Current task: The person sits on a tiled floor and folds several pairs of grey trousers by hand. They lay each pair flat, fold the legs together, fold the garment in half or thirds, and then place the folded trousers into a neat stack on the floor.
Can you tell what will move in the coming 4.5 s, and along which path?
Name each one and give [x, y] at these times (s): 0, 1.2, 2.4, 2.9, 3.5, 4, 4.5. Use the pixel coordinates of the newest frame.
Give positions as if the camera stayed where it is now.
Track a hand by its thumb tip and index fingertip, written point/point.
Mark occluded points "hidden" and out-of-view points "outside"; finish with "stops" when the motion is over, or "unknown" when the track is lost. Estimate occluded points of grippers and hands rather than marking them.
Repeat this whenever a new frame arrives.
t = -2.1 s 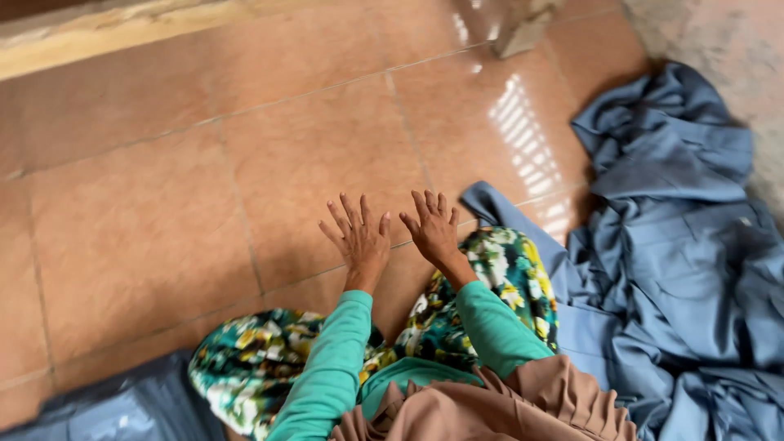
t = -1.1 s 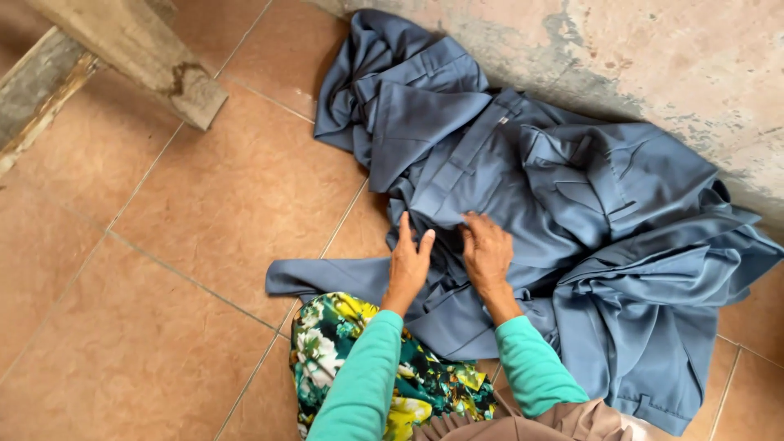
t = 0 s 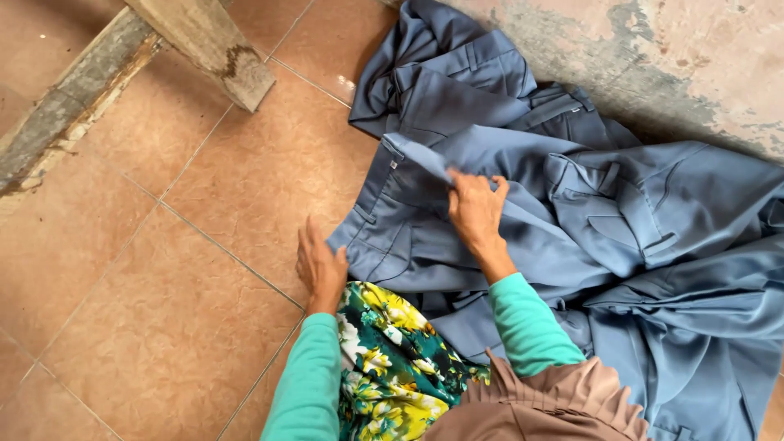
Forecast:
grey-blue trousers: [447, 227] [456, 259] [400, 227] [301, 258] [148, 320] [198, 337] [214, 336]
left hand: [344, 251]/[310, 214] [347, 270]/[355, 226] [278, 234]/[281, 224] [181, 271]/[185, 259] [44, 439]/[50, 427] [188, 394]/[240, 398] [258, 327]/[286, 323]
right hand: [451, 191]/[449, 176] [391, 253]/[381, 250] [391, 223]/[399, 220] [315, 231]/[321, 225] [236, 293]/[239, 296] [265, 331]/[262, 332] [308, 289]/[289, 260]

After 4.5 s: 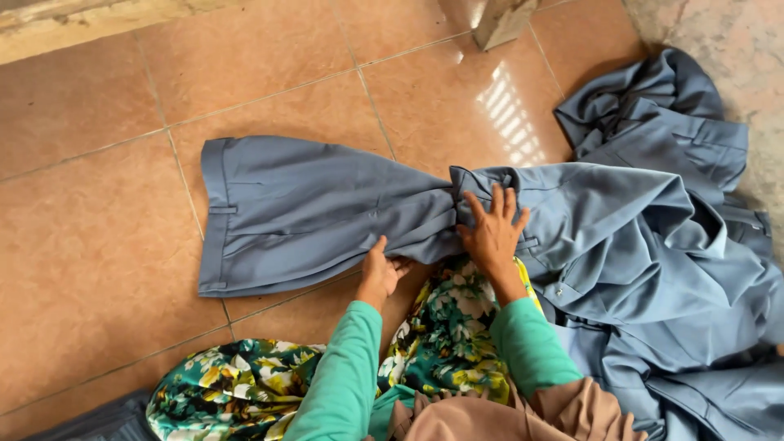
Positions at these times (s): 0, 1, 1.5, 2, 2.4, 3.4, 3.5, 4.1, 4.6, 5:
grey-blue trousers: [343, 214] [262, 237] [254, 230] [254, 229] [228, 243] [174, 249] [162, 241] [177, 255] [183, 253] [170, 260]
left hand: [383, 231]/[393, 243] [211, 264]/[224, 281] [273, 241]/[275, 258] [249, 250]/[260, 261] [176, 278]/[187, 286] [214, 247]/[231, 242] [167, 231]/[189, 221] [194, 316]/[149, 338] [225, 301]/[197, 295] [200, 311]/[193, 298]
right hand: [462, 230]/[467, 196] [397, 263]/[392, 227] [380, 213]/[362, 198] [364, 275]/[357, 255] [362, 253]/[356, 254] [387, 229]/[379, 221] [384, 206]/[368, 200] [377, 285]/[379, 274] [391, 265]/[405, 246] [385, 290]/[397, 269]

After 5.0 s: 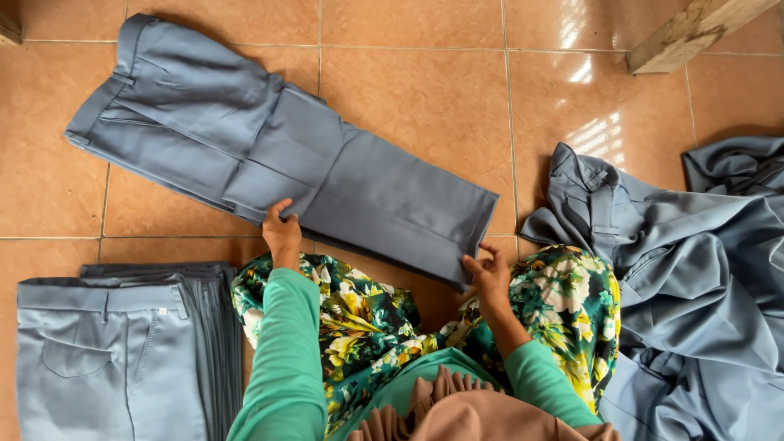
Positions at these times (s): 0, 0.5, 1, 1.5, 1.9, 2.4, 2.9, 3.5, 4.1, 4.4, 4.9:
grey-blue trousers: [288, 159] [292, 158] [294, 158] [295, 160] [296, 161] [301, 158] [301, 158] [304, 161] [356, 165] [424, 171] [366, 173]
left hand: [293, 215]/[290, 202] [314, 231]/[305, 220] [328, 245]/[325, 245] [328, 244]/[326, 242] [333, 251]/[329, 250] [420, 193]/[417, 170] [423, 193]/[420, 167] [362, 189]/[343, 168] [395, 200]/[378, 185] [469, 230]/[463, 210] [461, 220]/[462, 218]
right hand: [467, 257]/[482, 243] [476, 244]/[490, 220] [502, 207]/[505, 186] [499, 204]/[508, 187] [499, 205]/[508, 188] [425, 195]/[423, 172] [426, 190]/[431, 167] [482, 193]/[508, 183] [562, 190]/[560, 175] [642, 225]/[645, 203] [488, 168]/[505, 136]

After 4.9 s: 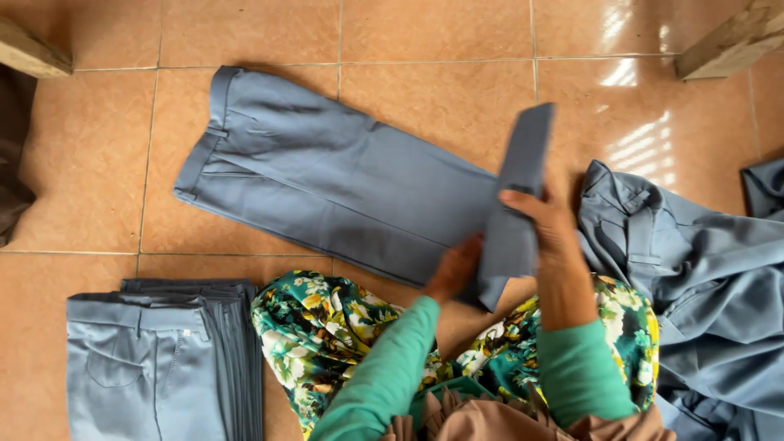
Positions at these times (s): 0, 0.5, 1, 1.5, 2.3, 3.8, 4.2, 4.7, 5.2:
grey-blue trousers: [380, 196] [360, 187] [359, 188] [370, 196] [370, 196] [457, 214] [437, 216] [433, 216] [443, 210]
left hand: [480, 241]/[482, 237] [357, 212]/[345, 211] [356, 230]/[345, 223] [439, 223]/[436, 197] [421, 216]/[409, 190] [450, 237]/[463, 226] [390, 229]/[367, 230] [366, 237]/[349, 233] [422, 237]/[413, 213]
right hand: [503, 199]/[524, 161] [472, 224]/[481, 207] [513, 246]/[532, 212] [450, 222]/[452, 201] [482, 214]/[495, 190] [469, 238]/[482, 197] [440, 248]/[441, 226] [482, 262]/[486, 237] [441, 238]/[445, 215]

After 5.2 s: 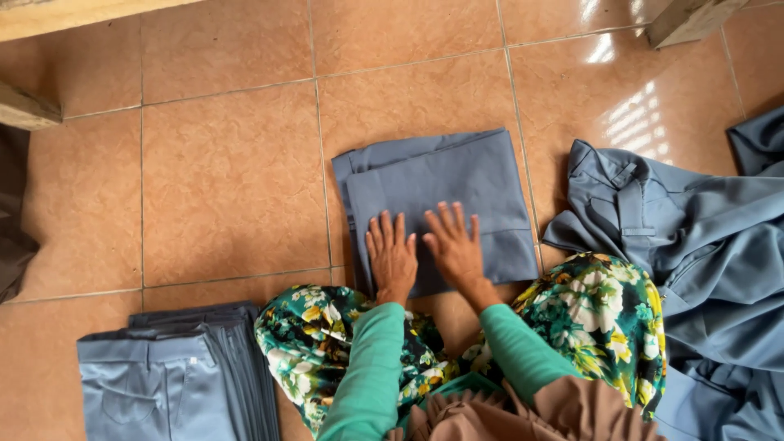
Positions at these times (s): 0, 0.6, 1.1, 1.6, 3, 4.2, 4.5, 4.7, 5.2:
grey-blue trousers: [435, 211] [435, 211] [435, 211] [435, 211] [427, 223] [412, 214] [415, 213] [425, 222] [423, 217]
left hand: [411, 237]/[399, 215] [390, 245]/[379, 221] [390, 243]/[381, 219] [390, 242]/[381, 218] [371, 253]/[334, 241] [435, 282]/[452, 306] [368, 261]/[361, 262] [332, 264]/[317, 267] [349, 255]/[345, 249]
right hand: [429, 236]/[431, 213] [401, 238]/[400, 212] [457, 172]/[464, 147] [456, 171]/[467, 143] [446, 289]/[460, 242] [465, 253]/[469, 244] [477, 250]/[477, 244] [488, 258]/[497, 241] [507, 245]/[505, 242]

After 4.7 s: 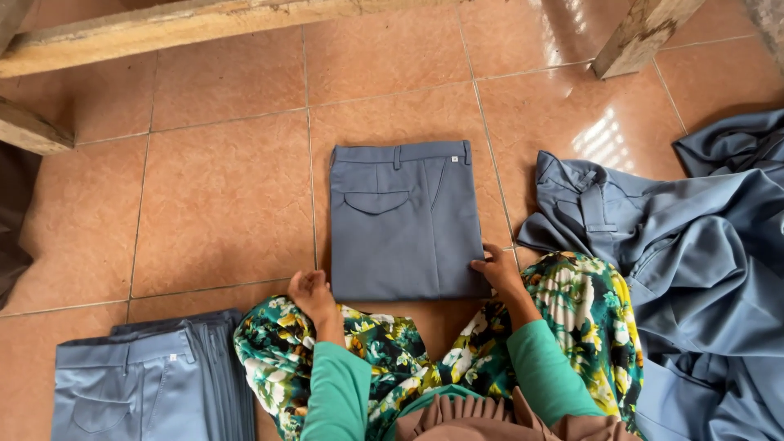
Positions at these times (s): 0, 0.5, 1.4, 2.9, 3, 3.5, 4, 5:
grey-blue trousers: [407, 223] [407, 222] [405, 220] [396, 235] [402, 250] [315, 295] outside outside
left hand: [318, 267]/[304, 270] [336, 263]/[333, 258] [338, 260]/[328, 259] [402, 281]/[387, 284] [399, 288]/[384, 284] [240, 342]/[231, 329] outside [196, 390]/[153, 387]
right hand: [469, 259]/[477, 245] [487, 249]/[486, 247] [488, 249]/[493, 251] [448, 247]/[455, 245] [459, 230]/[462, 231] [392, 202]/[397, 186] [150, 357]/[150, 321] [204, 343]/[191, 319]

